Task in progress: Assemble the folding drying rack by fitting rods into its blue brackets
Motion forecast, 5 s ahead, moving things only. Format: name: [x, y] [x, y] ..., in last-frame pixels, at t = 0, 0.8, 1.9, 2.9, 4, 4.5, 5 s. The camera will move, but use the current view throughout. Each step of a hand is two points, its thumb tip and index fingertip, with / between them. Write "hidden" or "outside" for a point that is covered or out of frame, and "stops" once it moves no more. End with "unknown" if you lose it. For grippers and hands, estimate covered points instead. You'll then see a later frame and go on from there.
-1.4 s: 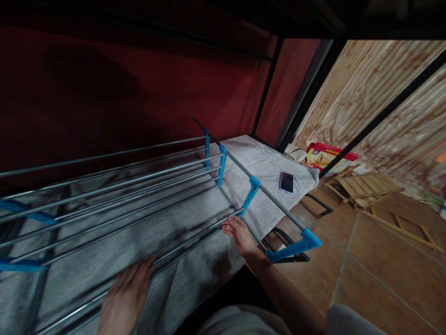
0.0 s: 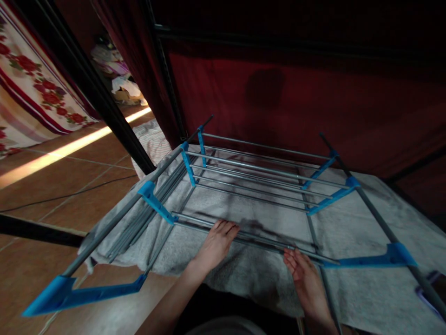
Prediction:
gray metal rod: hidden hidden hidden hidden [151, 202] [151, 193] [144, 155]
left hand: [229, 237]/[241, 230] [228, 235]/[236, 231] [227, 234]/[236, 229] [143, 221]/[146, 220] [139, 218]/[140, 217] [139, 217]/[141, 215] [143, 208]/[143, 205]

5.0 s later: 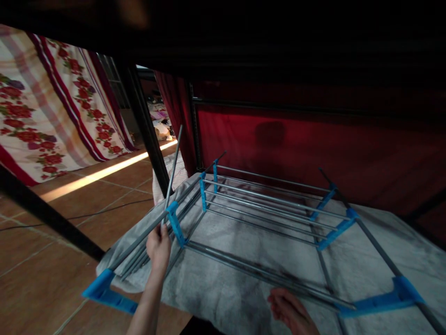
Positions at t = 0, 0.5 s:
gray metal rod: [171, 181] [193, 177]

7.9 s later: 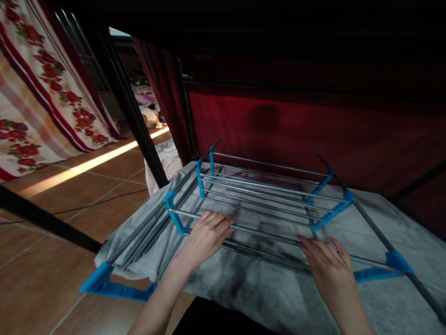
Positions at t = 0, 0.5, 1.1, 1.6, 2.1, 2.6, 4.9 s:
left hand: [231, 231]/[235, 223] [163, 217]/[161, 216] [173, 206]/[172, 197] stops
right hand: [306, 252]/[298, 238] [305, 254]/[300, 239] [309, 255]/[299, 238] [308, 254]/[300, 237] [309, 255]/[299, 239] [270, 243]/[263, 226] [434, 293]/[422, 258]

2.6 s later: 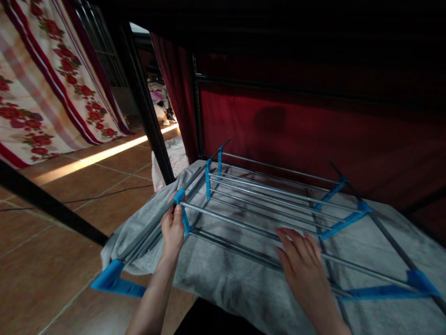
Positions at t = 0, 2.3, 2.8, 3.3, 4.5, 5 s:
drying rack frame with blue brackets: [262, 214] [267, 211] [262, 207] [261, 207] [266, 206] [262, 201]
gray metal rod: [268, 234] hidden hidden [254, 227] [258, 241] [258, 241]
right hand: [281, 250]/[275, 231] outside [437, 302]/[422, 282] [424, 292]/[423, 281] [238, 184]/[236, 184] [236, 179]/[234, 180]

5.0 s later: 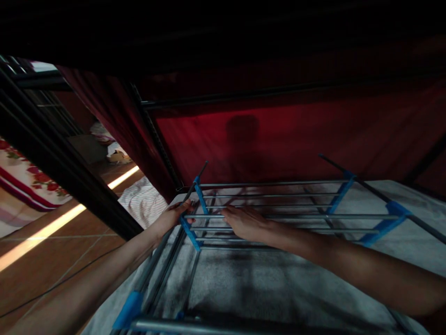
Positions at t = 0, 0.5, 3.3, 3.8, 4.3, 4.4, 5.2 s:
drying rack frame with blue brackets: [268, 240] [269, 241] [259, 238] [263, 242] [269, 245] stops
right hand: [225, 220]/[223, 220] [225, 221]/[224, 221] [376, 193]/[372, 203] [377, 191]/[368, 198] [341, 184]/[334, 174] [323, 193]/[312, 179] outside

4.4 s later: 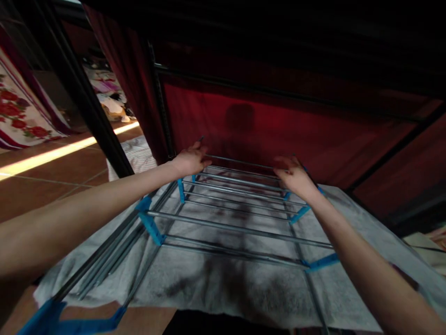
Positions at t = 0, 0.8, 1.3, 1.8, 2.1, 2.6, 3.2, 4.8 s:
gray metal rod: [233, 249] [233, 252] [226, 248] [222, 245] stops
left hand: [209, 162]/[207, 151] [227, 243]/[236, 236] [207, 258]/[210, 245] [211, 248]/[212, 241] [211, 248]/[212, 243] [211, 249]/[212, 243] [209, 252]/[211, 248] [206, 251]/[208, 246]
right hand: [275, 169]/[273, 161] [253, 273]/[242, 264] [244, 259]/[239, 252] [241, 253]/[236, 250] stops

